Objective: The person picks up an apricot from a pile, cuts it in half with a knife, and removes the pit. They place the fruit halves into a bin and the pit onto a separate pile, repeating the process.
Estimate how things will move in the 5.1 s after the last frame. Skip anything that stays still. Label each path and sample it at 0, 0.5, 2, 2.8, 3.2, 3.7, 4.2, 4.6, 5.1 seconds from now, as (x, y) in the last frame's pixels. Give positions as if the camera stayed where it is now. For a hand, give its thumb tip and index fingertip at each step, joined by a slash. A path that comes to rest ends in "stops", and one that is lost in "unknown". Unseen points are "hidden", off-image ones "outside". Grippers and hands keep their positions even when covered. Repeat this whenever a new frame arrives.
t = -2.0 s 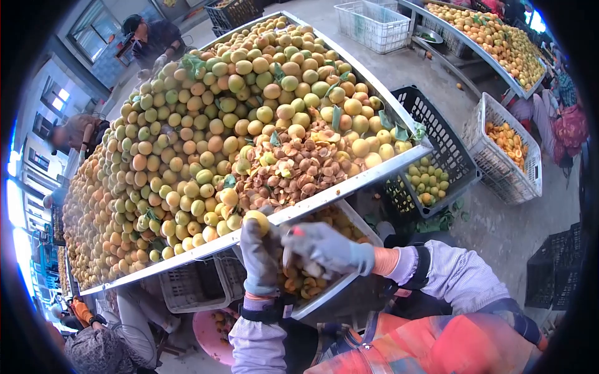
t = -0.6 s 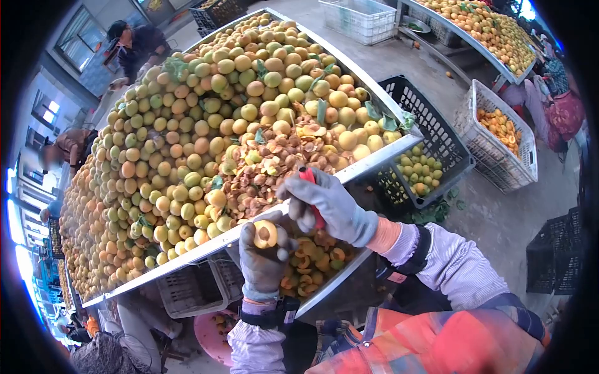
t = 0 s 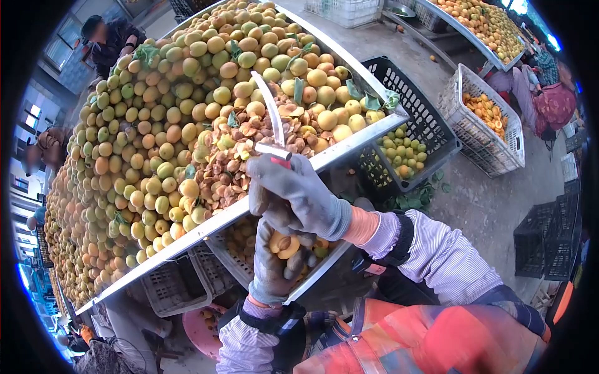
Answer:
red-handled knife: (279, 157) (276, 156) (297, 135) (269, 151) (268, 140) (243, 213) (236, 223) (248, 214) (244, 218)
yellow apricot: (284, 243) (284, 243) (265, 233) (225, 191) hidden hidden hidden hidden hidden
yellow apricot: hidden hidden hidden hidden hidden (130, 228) (185, 214) (211, 206) (211, 211)
left hand: (297, 241)/(291, 221) (278, 226)/(299, 229) (245, 215)/(279, 220) (221, 186)/(227, 178) (191, 235)/(180, 223) (136, 227)/(123, 220) (174, 229)/(179, 195) (198, 221)/(207, 190) (202, 224)/(213, 194)
right hand: (256, 168)/(266, 205) (256, 166)/(264, 203) (276, 129)/(272, 162) (247, 165)/(256, 159) (248, 149)/(254, 152) (235, 229)/(244, 229) (230, 231)/(233, 252) (241, 222)/(248, 246) (235, 226)/(248, 245)

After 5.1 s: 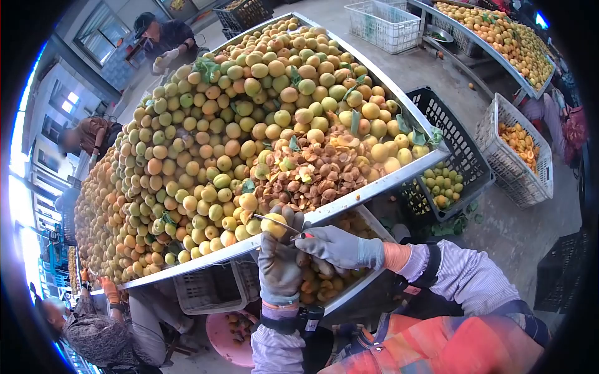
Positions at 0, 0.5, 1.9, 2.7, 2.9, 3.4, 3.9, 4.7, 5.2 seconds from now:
red-handled knife: (305, 235) (309, 236) (309, 234) (310, 241) (312, 234) (314, 233) (313, 235) (312, 241) (329, 205)
yellow apricot: (273, 225) (286, 225) (287, 222) (294, 227) (294, 222) (298, 221) (295, 222) (292, 226) (324, 229)
left hand: (264, 236)/(275, 210) (276, 231)/(289, 212) (290, 227)/(284, 209) (279, 226)/(302, 217) (288, 225)/(300, 209) (289, 222)/(308, 212) (281, 222)/(304, 214) (282, 231)/(299, 214) (335, 236)/(315, 213)
right hand: (299, 240)/(304, 259) (302, 242)/(309, 257) (302, 239)/(307, 254) (303, 249)/(306, 252) (303, 239)/(305, 250) (305, 240)/(307, 248) (304, 240)/(308, 250) (305, 246)/(312, 265) (317, 210)/(320, 216)

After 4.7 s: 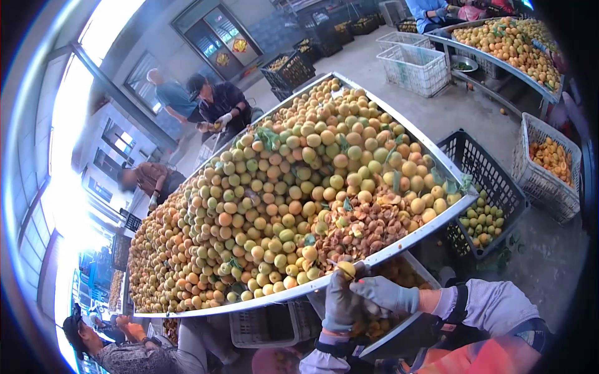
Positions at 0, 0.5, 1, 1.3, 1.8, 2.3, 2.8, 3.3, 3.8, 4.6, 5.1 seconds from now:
red-handled knife: (359, 281) (374, 254) (372, 260) (366, 265) (376, 247) (408, 215) (379, 262) (399, 220) (397, 220) (388, 224) (367, 243)
yellow apricot: (344, 270) (369, 272) (364, 275) (350, 279) (327, 280) (381, 278) (381, 281) (381, 285) (382, 286) (381, 288) (350, 255)
left hand: (336, 274)/(350, 261) (378, 277)/(362, 260) (372, 278)/(362, 266) (351, 276)/(350, 271) (308, 274)/(338, 264) (369, 267)/(384, 267) (388, 282)/(386, 280) (371, 273)/(384, 270) (366, 271)/(384, 278) (394, 287)/(388, 272) (337, 244)/(354, 240)
right hand: (354, 285)/(358, 301) (364, 257)/(367, 262) (362, 258)/(365, 273) (353, 268)/(363, 276) (360, 253)/(363, 258) (392, 238)/(384, 218) (355, 273)/(360, 277) (389, 214)/(390, 238) (383, 218)/(388, 241) (374, 224)/(381, 247) (353, 252)/(350, 245)

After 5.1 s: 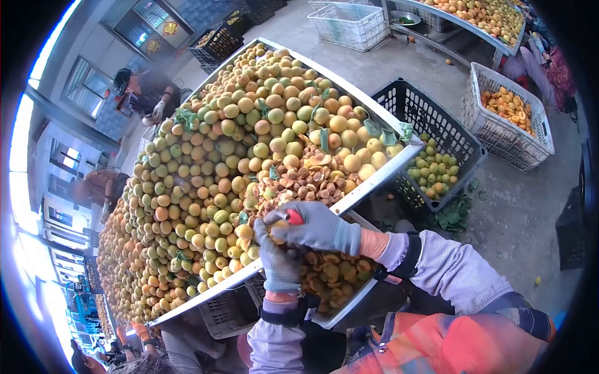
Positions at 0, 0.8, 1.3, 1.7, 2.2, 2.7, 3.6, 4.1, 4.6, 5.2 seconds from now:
red-handled knife: (293, 216) (300, 186) (284, 233) (283, 238) (291, 248) (293, 250) (301, 251) stops
yellow apricot: hidden hidden (195, 240) (236, 240) (263, 242) (263, 244) (272, 244) (280, 240) stops
left hand: (260, 222)/(279, 213) (237, 253)/(223, 241) (199, 238)/(187, 237) (227, 251)/(226, 227) (264, 254)/(249, 228) (262, 255)/(250, 229) (262, 254)/(265, 227) (273, 246)/(282, 226) (276, 246)/(282, 228) (269, 245)/(281, 228)
right hand: (276, 229)/(275, 220) (285, 194)/(289, 195) (274, 243)/(288, 247) (274, 244)/(280, 262) (283, 255)/(294, 270) (284, 255)/(302, 265) (293, 262)/(301, 265) (292, 257)/(298, 260) (293, 259)/(302, 263) (292, 257)/(299, 265)

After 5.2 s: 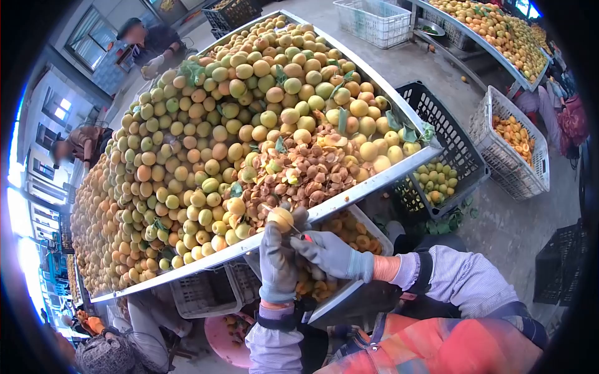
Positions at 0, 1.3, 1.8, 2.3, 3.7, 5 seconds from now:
red-handled knife: (305, 237) (321, 226) (317, 208) (315, 205) (336, 179) (354, 169)
yellow apricot: (280, 221) (261, 222) (306, 231) (289, 236) (291, 227) (335, 240)
left hand: (270, 227)/(284, 209) (260, 225)/(260, 208) (326, 237)/(296, 212) (277, 233)/(289, 227) (289, 233)/(289, 211) (331, 239)/(337, 230)
right hand: (295, 244)/(299, 253) (314, 232)/(305, 238) (302, 220)/(316, 226) (298, 209)/(306, 235) (317, 194)/(312, 198) (340, 164)/(332, 191)

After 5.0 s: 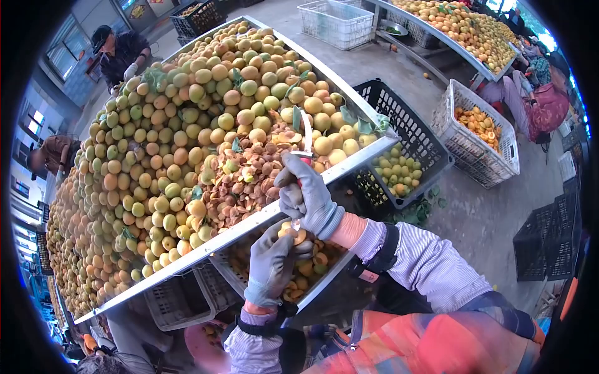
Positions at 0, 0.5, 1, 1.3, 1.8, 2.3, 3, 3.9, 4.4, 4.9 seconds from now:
red-handled knife: (305, 160) (311, 157) (309, 151) (308, 144) (280, 163) (256, 221) (257, 226) (258, 235) (254, 234) (254, 240)
yellow apricot: (293, 233) (286, 226) (263, 221) (236, 216) hidden hidden hidden hidden hidden hidden
yellow-orange apricot: (197, 209) (197, 209) (197, 209) (197, 209) (197, 207) (220, 218) (229, 220) (233, 223) (230, 222) (224, 224)
left hand: (288, 232)/(295, 223) (290, 232)/(285, 212) (267, 216)/(264, 207) (223, 202)/(242, 201) (203, 210)/(186, 202) (229, 222)/(213, 202) (231, 229)/(222, 209) (232, 227)/(229, 210) stops
right hand: (290, 156)/(285, 183) (296, 148)/(285, 172) (296, 132)/(280, 151) (296, 129)/(280, 146) (267, 158)/(263, 179) (245, 229)/(265, 239) (246, 237)/(263, 245) (248, 245)/(267, 256) (244, 243)/(260, 257) (244, 249)/(261, 259)

